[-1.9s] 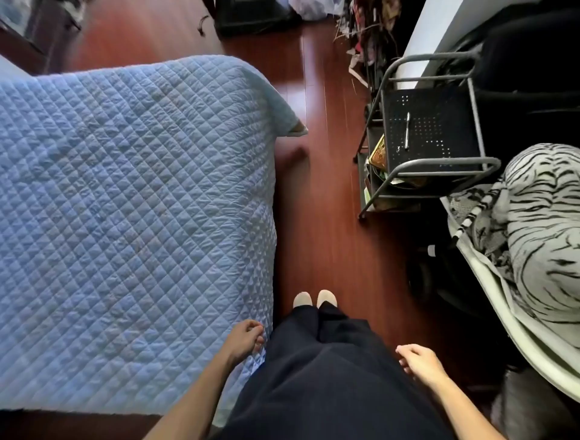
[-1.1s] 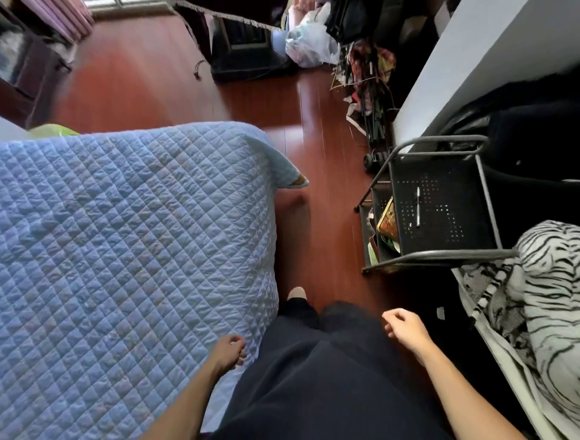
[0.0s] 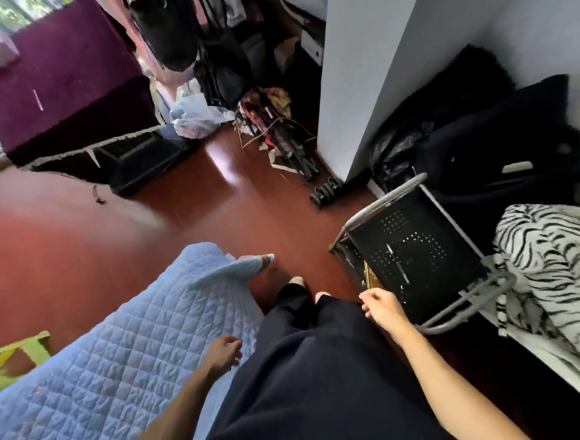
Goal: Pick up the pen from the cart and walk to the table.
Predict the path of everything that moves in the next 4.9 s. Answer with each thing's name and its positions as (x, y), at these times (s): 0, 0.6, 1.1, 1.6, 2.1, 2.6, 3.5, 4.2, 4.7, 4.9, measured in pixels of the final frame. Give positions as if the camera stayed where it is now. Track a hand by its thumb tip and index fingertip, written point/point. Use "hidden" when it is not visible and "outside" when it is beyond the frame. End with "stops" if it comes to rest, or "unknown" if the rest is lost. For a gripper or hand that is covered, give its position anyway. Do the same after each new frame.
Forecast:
clear pen barrel with black grip: (400, 267) (400, 267) (402, 263) (399, 262) (405, 269) (369, 262) (256, 155) (140, 82) (97, 63) (90, 61)
clear pen cap with clip: (390, 249) (390, 249) (393, 250) (393, 251) (400, 252) (361, 253) (248, 149) (131, 82) (90, 61) (79, 55)
left hand: (237, 346)/(241, 351) (288, 279)/(288, 286) (321, 263)/(322, 268) (321, 261)/(323, 266) (302, 255)/(305, 261) (237, 330)/(241, 332) (151, 210)/(158, 210) (96, 187)/(104, 187) (38, 135)/(43, 136) (13, 102)/(19, 102)
right hand: (364, 299)/(360, 306) (396, 292)/(395, 293) (395, 260)/(404, 258) (397, 261)/(401, 261) (399, 266)/(405, 268) (369, 269)/(373, 267) (252, 157)/(256, 158) (137, 83)/(137, 84) (92, 62)/(95, 64) (82, 58)/(82, 59)

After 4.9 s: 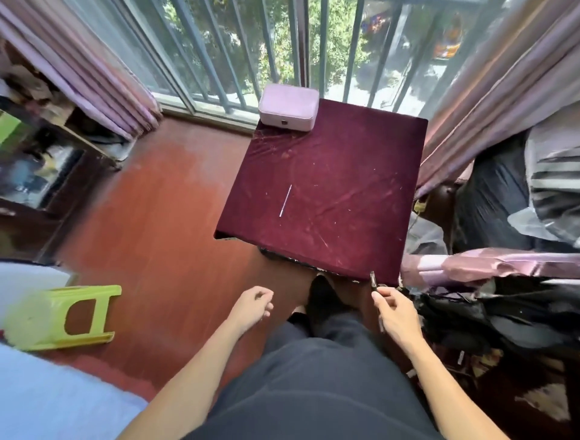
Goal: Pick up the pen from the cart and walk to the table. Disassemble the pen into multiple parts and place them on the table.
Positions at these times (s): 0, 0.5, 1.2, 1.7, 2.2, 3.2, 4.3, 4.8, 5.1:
clear pen barrel with black grip: (378, 305) (360, 241) (319, 221) (316, 214) (312, 216) (316, 205) (319, 196) (310, 197) (310, 197)
clear pen cap with clip: (373, 278) (360, 219) (326, 204) (322, 201) (319, 201) (323, 200) (325, 195) (335, 186) (338, 176)
left hand: (268, 297)/(272, 300) (242, 269)/(246, 274) (285, 216)/(289, 218) (314, 201)/(319, 198) (315, 205)/(318, 209) (317, 204)/(319, 208) (319, 195)/(319, 205) (313, 196)/(314, 198) (311, 195)/(315, 198)
right hand: (374, 298)/(373, 298) (359, 233)/(357, 233) (320, 213)/(320, 214) (319, 209)/(317, 209) (314, 214)/(317, 209) (322, 199)/(319, 196) (323, 194)/(321, 192) (335, 184)/(335, 183) (337, 172)/(336, 174)

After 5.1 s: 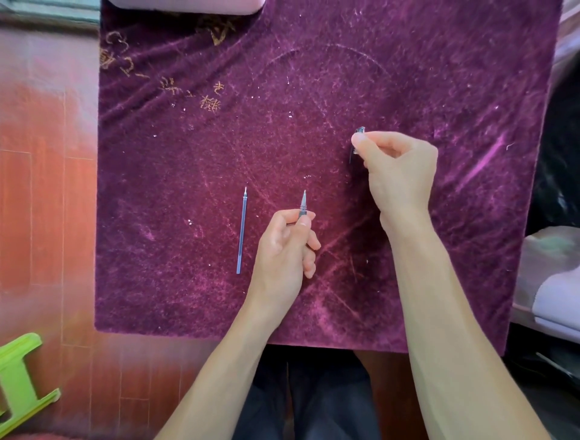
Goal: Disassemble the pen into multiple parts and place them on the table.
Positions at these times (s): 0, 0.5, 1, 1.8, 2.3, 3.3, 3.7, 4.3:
clear pen barrel with black grip: (302, 220) (307, 219) (309, 221) (319, 231) (325, 235) (329, 235) (320, 246) (322, 240)
small conical pen tip: (304, 200) (309, 202) (312, 204) (329, 215) (336, 219) (339, 218) (333, 217) (334, 220)
left hand: (305, 218)/(315, 218) (310, 220)/(318, 220) (311, 221)/(321, 220) (321, 233)/(325, 232) (321, 236)/(334, 241) (323, 234)/(341, 240) (318, 232)/(336, 238) (318, 235)/(336, 242)
right hand: (359, 133)/(356, 137) (357, 130)/(358, 131) (370, 125)/(371, 127) (329, 212)/(326, 214) (335, 215)/(329, 221) (336, 212)/(333, 217) (332, 213)/(329, 217) (329, 215)/(327, 219)

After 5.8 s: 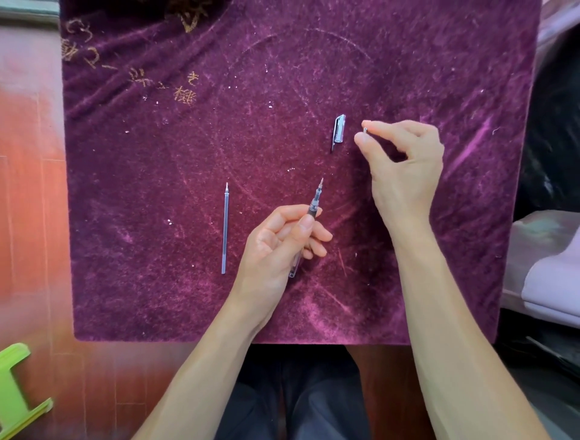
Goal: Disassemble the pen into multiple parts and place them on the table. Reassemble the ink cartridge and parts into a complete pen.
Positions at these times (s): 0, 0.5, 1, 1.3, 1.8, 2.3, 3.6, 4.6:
clear pen barrel with black grip: (304, 234) (308, 233) (311, 235) (312, 233) (311, 231) (307, 232) (307, 248) (312, 243)
thin ink refill: (320, 186) (324, 186) (329, 187) (330, 185) (329, 182) (322, 184) (339, 192) (395, 236)
left hand: (309, 219)/(318, 214) (314, 216)/(322, 212) (315, 220)/(326, 213) (314, 218)/(324, 212) (313, 216)/(323, 210) (309, 219)/(318, 214) (303, 245)/(316, 243) (312, 239)/(322, 236)
right hand: (361, 133)/(369, 119) (357, 137)/(361, 127) (363, 138)/(364, 131) (355, 140)/(359, 132) (330, 147)/(343, 115) (381, 139)/(372, 131) (358, 157)/(354, 155) (391, 201)/(394, 199)

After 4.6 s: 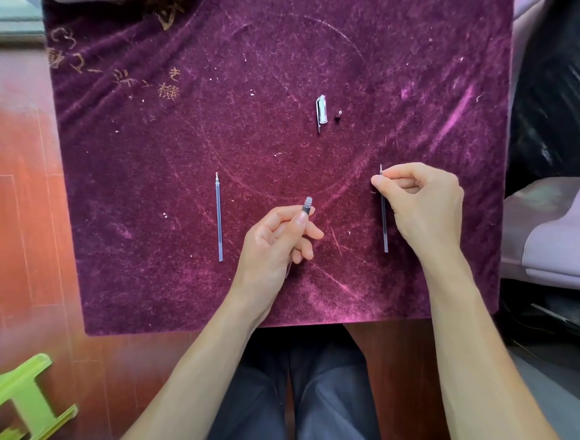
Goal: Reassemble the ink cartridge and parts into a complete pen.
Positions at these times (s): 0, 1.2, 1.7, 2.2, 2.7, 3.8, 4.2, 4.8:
clear pen barrel with black grip: (302, 222) (294, 224) (203, 250) (178, 254) (221, 241) (298, 215) stops
thin ink refill: (383, 210) (376, 222) stops
thin ink refill: (219, 218) (219, 218) (219, 218) (213, 219) (257, 188) (344, 162) (337, 157) (314, 166)
left hand: (301, 218)/(311, 215) (295, 215)/(306, 213) (198, 229)/(214, 222) (170, 236)/(186, 228) (217, 221)/(231, 216) (298, 214)/(308, 211) (296, 216)/(304, 215) (295, 217)/(304, 216)
right hand: (379, 176)/(382, 175) (395, 163)/(392, 167) (224, 170)/(231, 180) (212, 182)/(222, 190) (268, 149)/(261, 158) (377, 138)/(371, 134) (371, 126)/(364, 120) (336, 132)/(325, 132)

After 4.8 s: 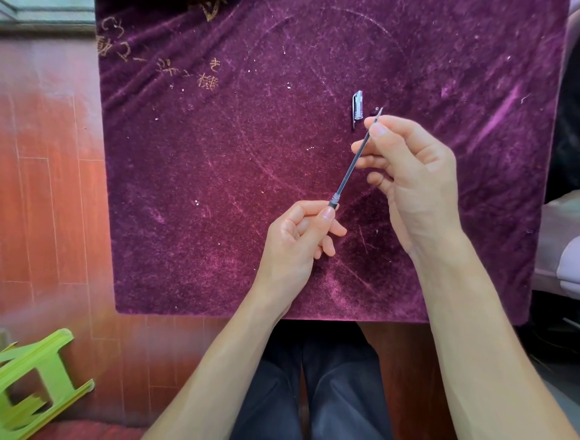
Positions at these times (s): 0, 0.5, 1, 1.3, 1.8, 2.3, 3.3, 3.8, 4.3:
clear pen barrel with black grip: (330, 213) (326, 207) (319, 201) (315, 198) (314, 197) (315, 193) (316, 200) (320, 205) (319, 207)
small conical pen tip: (375, 111) (375, 111) (375, 111) (375, 111) (375, 110) (374, 109) (325, 170) (327, 183) (325, 189)
thin ink refill: (354, 161) (335, 182) (325, 175) (321, 173) (323, 161) (323, 158) (321, 177) hidden hidden
left hand: (327, 211)/(334, 211) (321, 207)/(332, 207) (314, 202)/(325, 201) (313, 199)/(324, 198) (315, 189)/(325, 188) (315, 186)/(326, 184) (314, 201)/(323, 199) (316, 206)/(329, 205) (311, 207)/(329, 208)
right hand: (377, 128)/(366, 127) (352, 148)/(347, 150) (331, 173)/(328, 174) (328, 181)/(323, 179) (378, 110)/(381, 99) (378, 113)/(376, 104) (331, 177)/(328, 166) (333, 187)/(323, 179) (330, 190)/(320, 188)

